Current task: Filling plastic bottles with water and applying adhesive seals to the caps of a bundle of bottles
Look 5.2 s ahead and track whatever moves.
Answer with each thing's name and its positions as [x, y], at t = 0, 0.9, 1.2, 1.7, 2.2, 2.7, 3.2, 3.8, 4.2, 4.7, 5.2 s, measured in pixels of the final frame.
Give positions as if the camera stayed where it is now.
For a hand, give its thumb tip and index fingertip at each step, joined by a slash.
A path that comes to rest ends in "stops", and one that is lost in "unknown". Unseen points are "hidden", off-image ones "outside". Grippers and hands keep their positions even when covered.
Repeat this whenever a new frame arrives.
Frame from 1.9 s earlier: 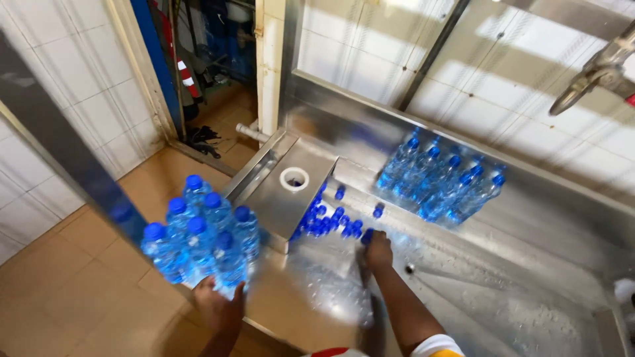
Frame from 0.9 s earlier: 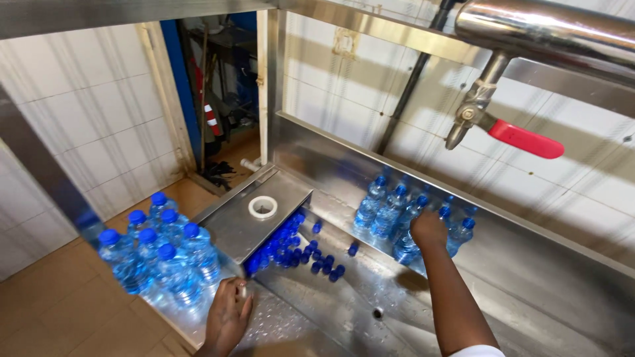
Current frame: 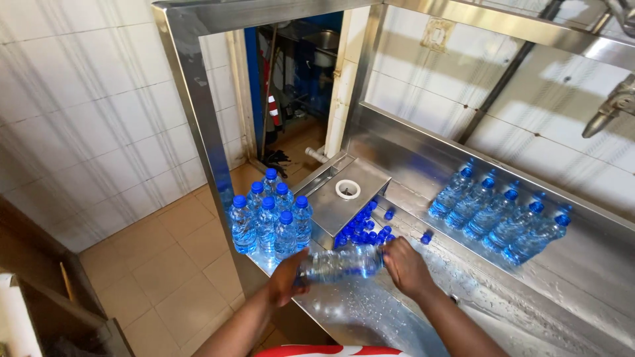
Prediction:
blue plastic water bottle: [339, 265] [327, 266] [321, 269] [263, 260] [257, 249] [264, 244] stops
blue plastic water bottle: [450, 194] [450, 194] [450, 194] [450, 194] [450, 194] [450, 194] [442, 194] [410, 235] [355, 261] [355, 277] [325, 253]
left hand: [305, 248]/[308, 264] [299, 247]/[299, 262] [287, 253]/[291, 264] [280, 281]/[264, 255] [251, 264]/[254, 252] [295, 284]/[282, 277] [317, 275]/[314, 268] [329, 267]/[331, 275] [314, 254]/[315, 263] [336, 267]/[328, 259] [318, 269]/[304, 253]
right hand: [386, 252]/[378, 249] [378, 251]/[374, 263] [376, 246]/[376, 270] [275, 244]/[295, 259] [351, 291]/[354, 283] [401, 264]/[400, 255] [443, 167]/[448, 167] [419, 212]/[421, 213] [387, 245]/[377, 241] [373, 268]/[372, 289] [318, 238]/[322, 235]

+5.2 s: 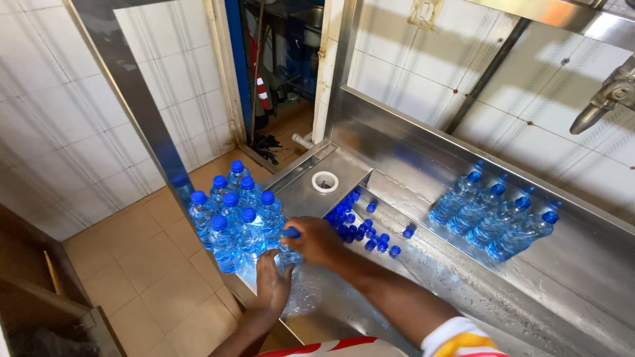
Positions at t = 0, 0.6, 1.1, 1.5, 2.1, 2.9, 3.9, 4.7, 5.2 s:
blue plastic water bottle: [289, 253] [281, 238] [281, 232] stops
blue plastic water bottle: [453, 199] [453, 199] [453, 199] [450, 202] [444, 202] [314, 272] [307, 272] [290, 270] [261, 264]
left hand: [290, 266]/[276, 249] [286, 264]/[276, 257] [294, 268]/[295, 256] [299, 271]/[292, 259] [295, 272]/[288, 257] [275, 256]/[280, 261] [273, 255]/[274, 261] [279, 292]/[265, 257] [276, 279]/[246, 260]
right hand: [284, 236]/[289, 233] [377, 261]/[376, 258] [450, 185]/[446, 188] [461, 180]/[460, 174] [447, 176]/[454, 177] [356, 243]/[341, 249] [349, 237]/[345, 244] [330, 234]/[334, 261] [387, 253]/[383, 248]

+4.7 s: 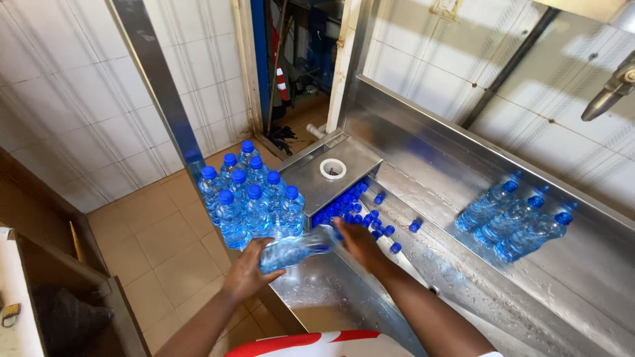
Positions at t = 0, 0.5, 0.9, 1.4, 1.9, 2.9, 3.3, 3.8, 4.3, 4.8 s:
blue plastic water bottle: [296, 249] [269, 244] [259, 237] [264, 232] stops
blue plastic water bottle: [485, 206] [485, 206] [485, 206] [477, 207] [417, 234] [339, 266] [347, 280] [298, 269] [277, 278] [248, 260]
left hand: [284, 272]/[273, 237] [282, 261]/[255, 241] [272, 259]/[239, 241] [280, 256]/[259, 248] [317, 248]/[323, 256] [296, 246]/[303, 261] [330, 274]/[319, 247] [271, 247]/[277, 258] [268, 272]/[266, 258] [275, 275]/[259, 249]
right hand: [337, 219]/[339, 246] [393, 245]/[390, 240] [415, 231]/[414, 226] [498, 191]/[498, 185] [438, 220]/[432, 214] [385, 252]/[369, 250] [370, 245]/[366, 269] [364, 242]/[355, 250] [352, 244]/[358, 271] [271, 240]/[286, 255]

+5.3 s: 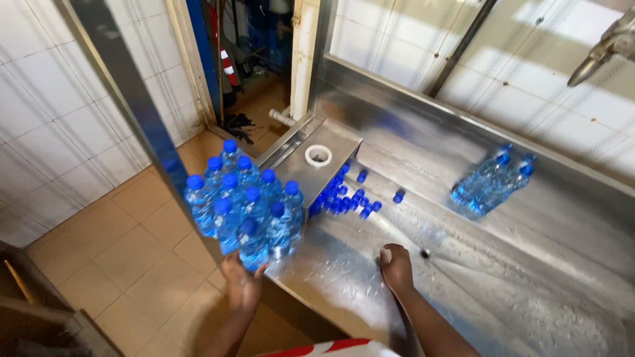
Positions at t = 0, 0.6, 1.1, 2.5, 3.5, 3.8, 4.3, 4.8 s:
blue plastic water bottle: [252, 246] [235, 242] [246, 243] stops
blue plastic water bottle: [479, 179] [479, 179] [475, 184] [354, 251] [311, 232] [339, 239] [306, 228] [293, 220]
left hand: [266, 262]/[237, 247] [245, 269]/[232, 260] [261, 289]/[220, 286] [310, 229]/[307, 251] [318, 248]/[298, 240] [335, 248]/[317, 226] [303, 244]/[279, 231] [292, 245]/[283, 244]
right hand: [379, 251]/[381, 243] [389, 200]/[391, 200] [484, 160]/[488, 157] [381, 220]/[373, 233] [310, 201]/[314, 201] [338, 232]/[332, 238] [351, 215]/[348, 208] [358, 221]/[350, 209]

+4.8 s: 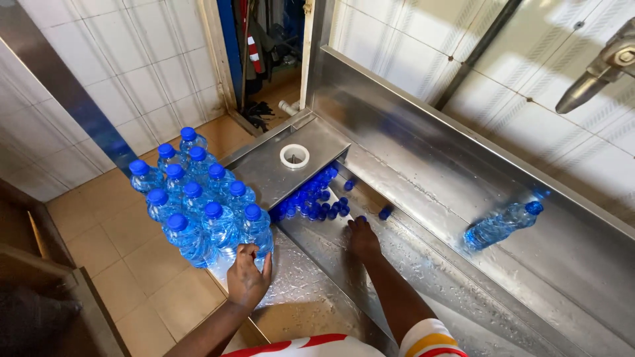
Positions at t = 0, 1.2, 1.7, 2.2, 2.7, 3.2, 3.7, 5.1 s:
blue plastic water bottle: [501, 225] [423, 250] [311, 276] [318, 286] [262, 277] [271, 262] [239, 284] [239, 284]
white strip of adhesive seals: hidden hidden hidden hidden hidden outside outside [131, 263]
left hand: [268, 253]/[257, 252] [313, 259]/[315, 258] [280, 260]/[282, 261] [306, 313]/[295, 282] [198, 313]/[170, 267] outside outside [133, 293]/[140, 278]
right hand: [353, 236]/[347, 221] [450, 233]/[450, 233] [370, 264]/[368, 260] [347, 256]/[349, 269] [266, 257]/[278, 250] [273, 248]/[299, 220] [165, 273]/[158, 264] [114, 228]/[130, 238]

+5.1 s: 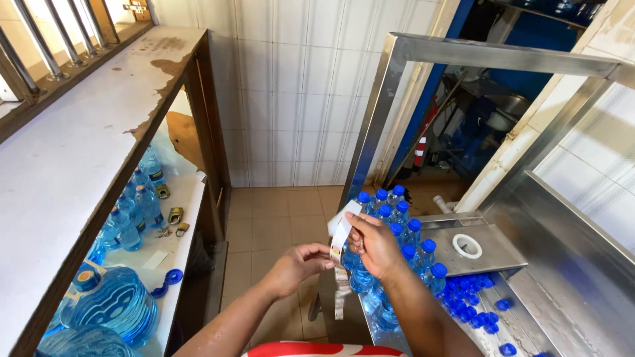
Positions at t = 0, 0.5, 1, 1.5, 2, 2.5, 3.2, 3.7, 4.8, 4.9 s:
white strip of adhesive seals: [340, 243] [316, 243] [336, 249] [337, 272] [350, 281] [349, 287] [372, 271] [354, 280] [353, 281] [357, 285]
left hand: [331, 263]/[336, 257] [319, 246]/[322, 241] [351, 267]/[355, 263] [343, 258]/[345, 253] [352, 265]/[353, 263] [350, 268]/[355, 265] [371, 272]/[377, 265] [357, 264]/[359, 254] [360, 268]/[358, 260] [364, 269]/[363, 264]
right hand: [347, 216]/[350, 227] [340, 241]/[340, 233] [369, 264]/[358, 257] [406, 292]/[412, 276] [404, 293]/[406, 278] [413, 289]/[418, 272] [392, 262]/[384, 257] [427, 284]/[434, 268] [433, 273]/[433, 260] [409, 270]/[407, 259]

